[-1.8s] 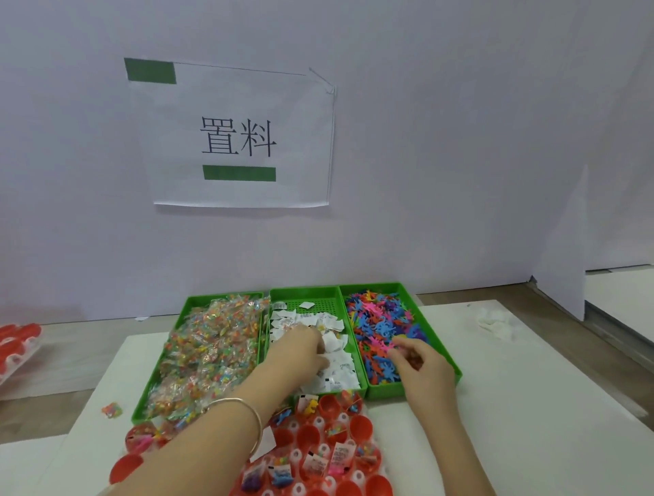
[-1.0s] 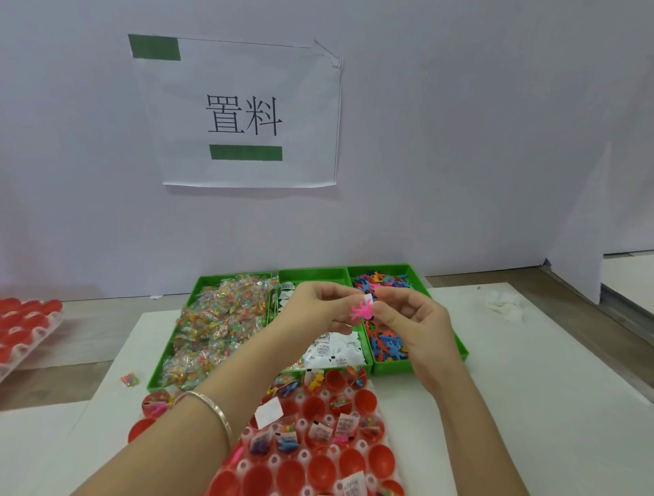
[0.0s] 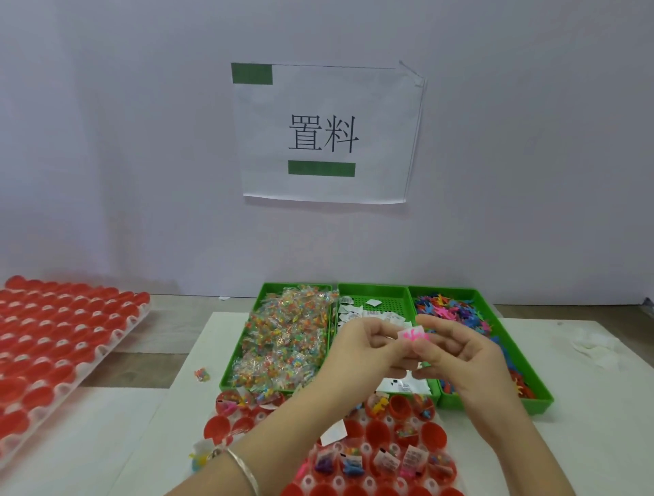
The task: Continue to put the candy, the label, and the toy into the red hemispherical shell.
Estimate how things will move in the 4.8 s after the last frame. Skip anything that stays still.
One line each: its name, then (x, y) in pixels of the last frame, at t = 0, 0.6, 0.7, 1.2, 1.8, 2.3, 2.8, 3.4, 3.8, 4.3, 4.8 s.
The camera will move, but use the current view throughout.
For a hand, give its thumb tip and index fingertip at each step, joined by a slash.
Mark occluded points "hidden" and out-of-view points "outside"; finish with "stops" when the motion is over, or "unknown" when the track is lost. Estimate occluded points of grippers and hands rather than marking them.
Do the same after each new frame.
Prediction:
pink toy with label and candy packet: (413, 335) (448, 313) (453, 311) (404, 329) (357, 361) (398, 429) outside outside outside outside outside
left hand: (417, 339)/(414, 341) (309, 304)/(308, 307) (308, 296)/(307, 300) (291, 309)/(292, 322) (343, 358)/(359, 355) (399, 487)/(392, 425) (192, 422)/(191, 399) (200, 434)/(206, 416) (203, 431)/(213, 417) (197, 439)/(208, 420) (201, 437)/(208, 419)
right hand: (417, 345)/(413, 325) (459, 317)/(461, 305) (466, 317)/(468, 300) (422, 337)/(417, 321) (374, 379)/(367, 358) (406, 481)/(397, 446) outside outside outside outside (484, 386)/(486, 367)

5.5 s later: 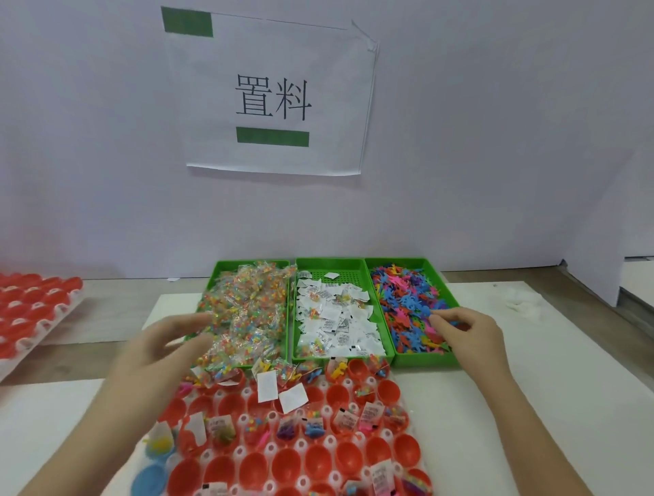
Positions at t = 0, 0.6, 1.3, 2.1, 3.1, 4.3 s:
blue toy with label and candy packet: hidden (510, 284) (385, 313) (371, 310) (389, 288) (353, 311)
left hand: (211, 337)/(219, 322) (325, 312)/(332, 312) (381, 302)/(392, 305) (305, 302)/(307, 292) (239, 287)/(233, 297) (237, 318)/(231, 310)
right hand: (430, 316)/(429, 320) (523, 287)/(530, 286) (400, 305)/(391, 296) (377, 320)/(378, 301) (397, 300)/(398, 281) (356, 317)/(361, 301)

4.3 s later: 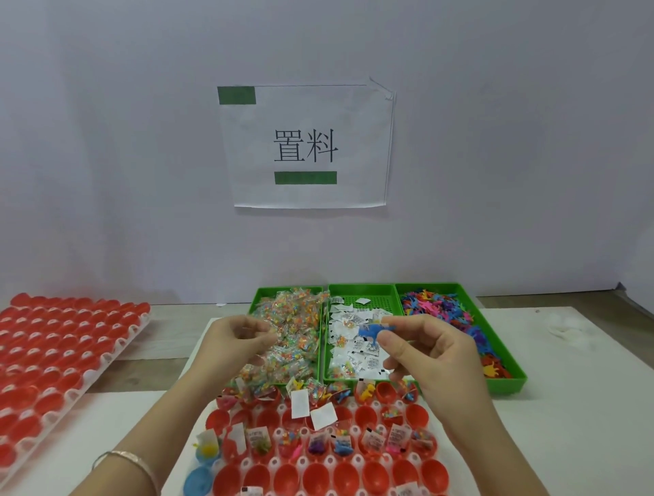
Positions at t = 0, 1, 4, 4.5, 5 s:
blue toy with label and candy packet: (372, 331) (351, 339) outside outside hidden
left hand: (274, 339)/(269, 331) (344, 349)/(350, 326) unknown
right hand: (375, 337)/(378, 322) (360, 353)/(354, 333) outside (497, 375)/(494, 369) (468, 359)/(464, 358)

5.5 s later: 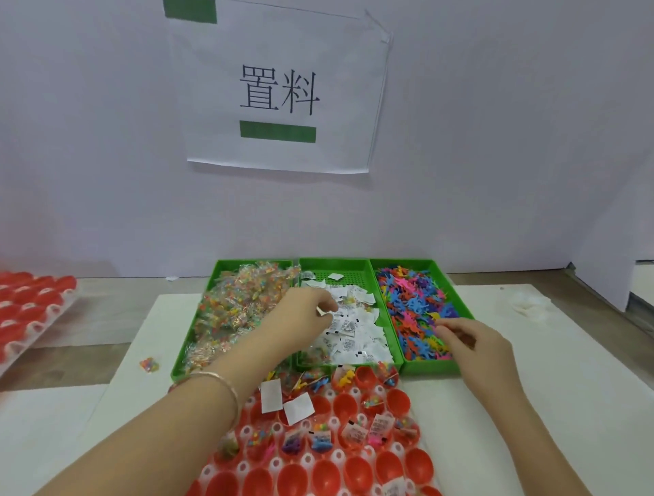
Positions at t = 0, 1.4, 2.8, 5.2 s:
red toy with label and candy packet: (433, 326) (362, 330) (411, 295) hidden
left hand: (329, 311)/(336, 303) (363, 324)/(379, 321) (265, 284)/(261, 298) unknown
right hand: (437, 330)/(433, 325) (371, 327)/(358, 323) (418, 306)/(416, 297) unknown

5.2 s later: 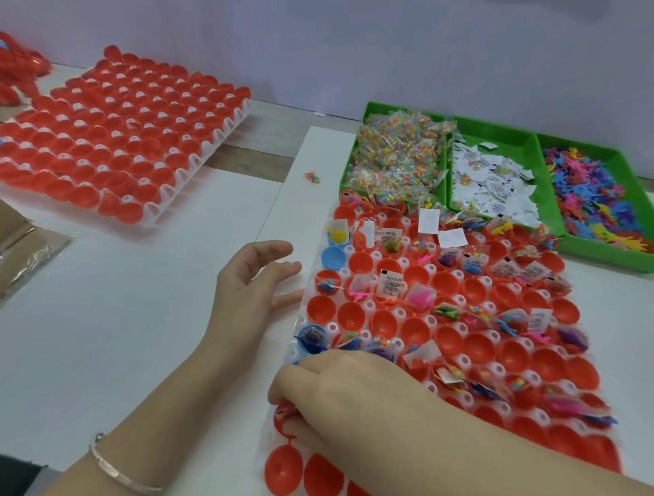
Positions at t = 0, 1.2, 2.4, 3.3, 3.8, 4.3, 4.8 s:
blue toy with label and candy packet: hidden hidden (646, 202) (633, 175) (591, 176) (586, 166) (560, 178)

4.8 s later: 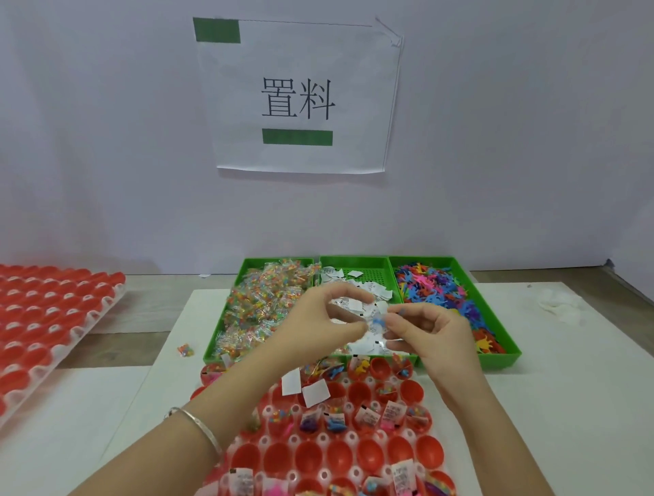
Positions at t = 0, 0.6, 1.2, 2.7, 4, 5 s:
blue toy with label and candy packet: (377, 320) (408, 295) (343, 335) hidden hidden hidden
left hand: (363, 326)/(375, 307) (286, 292)/(281, 296) (337, 336)/(329, 324) unknown
right hand: (384, 317)/(386, 310) (420, 291)/(414, 281) (354, 338)/(347, 335) unknown

